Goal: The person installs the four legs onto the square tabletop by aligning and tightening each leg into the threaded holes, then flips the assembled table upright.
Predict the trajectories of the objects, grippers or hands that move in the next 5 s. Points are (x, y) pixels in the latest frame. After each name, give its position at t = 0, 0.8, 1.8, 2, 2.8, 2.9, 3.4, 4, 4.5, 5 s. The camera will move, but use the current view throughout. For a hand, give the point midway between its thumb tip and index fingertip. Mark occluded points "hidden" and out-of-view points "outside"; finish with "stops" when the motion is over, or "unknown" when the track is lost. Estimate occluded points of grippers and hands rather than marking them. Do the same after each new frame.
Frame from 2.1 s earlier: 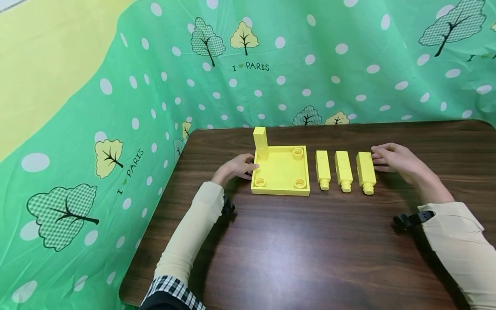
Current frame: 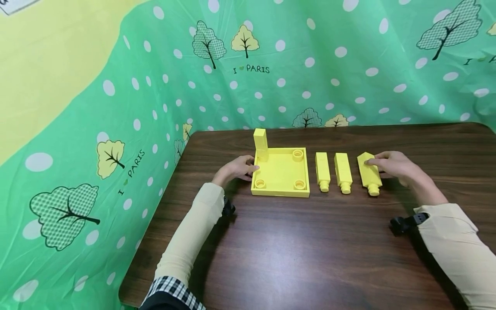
yellow square table leg: (370, 172) (372, 172) (373, 164) (373, 162) (368, 154) (367, 153) (363, 148) (355, 143) (349, 140) (342, 140)
right hand: (380, 159) (384, 160) (386, 151) (387, 149) (381, 141) (381, 140) (376, 136) (369, 130) (364, 126) (356, 126)

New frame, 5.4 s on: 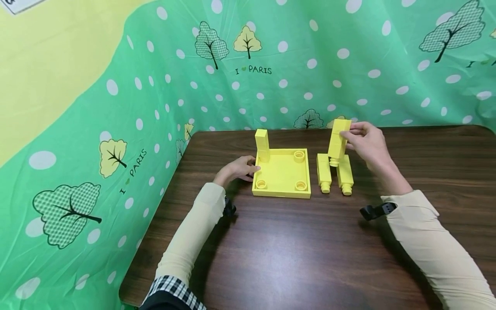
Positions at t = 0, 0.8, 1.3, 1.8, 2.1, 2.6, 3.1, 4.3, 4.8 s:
yellow square table leg: (338, 141) (329, 141) (321, 139) (316, 137) (313, 136) (308, 136) (301, 138) (301, 142) (300, 142)
right hand: (354, 128) (344, 129) (336, 128) (330, 127) (327, 127) (321, 128) (314, 129) (314, 135) (315, 130)

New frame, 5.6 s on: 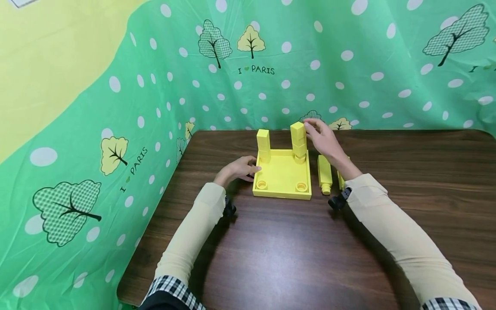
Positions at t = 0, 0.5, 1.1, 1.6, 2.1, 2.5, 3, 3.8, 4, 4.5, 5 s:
right hand: (312, 121) (309, 121) (313, 125) (313, 129) (313, 131) (317, 123) (312, 126) (311, 129) (311, 130) (313, 127) (314, 124)

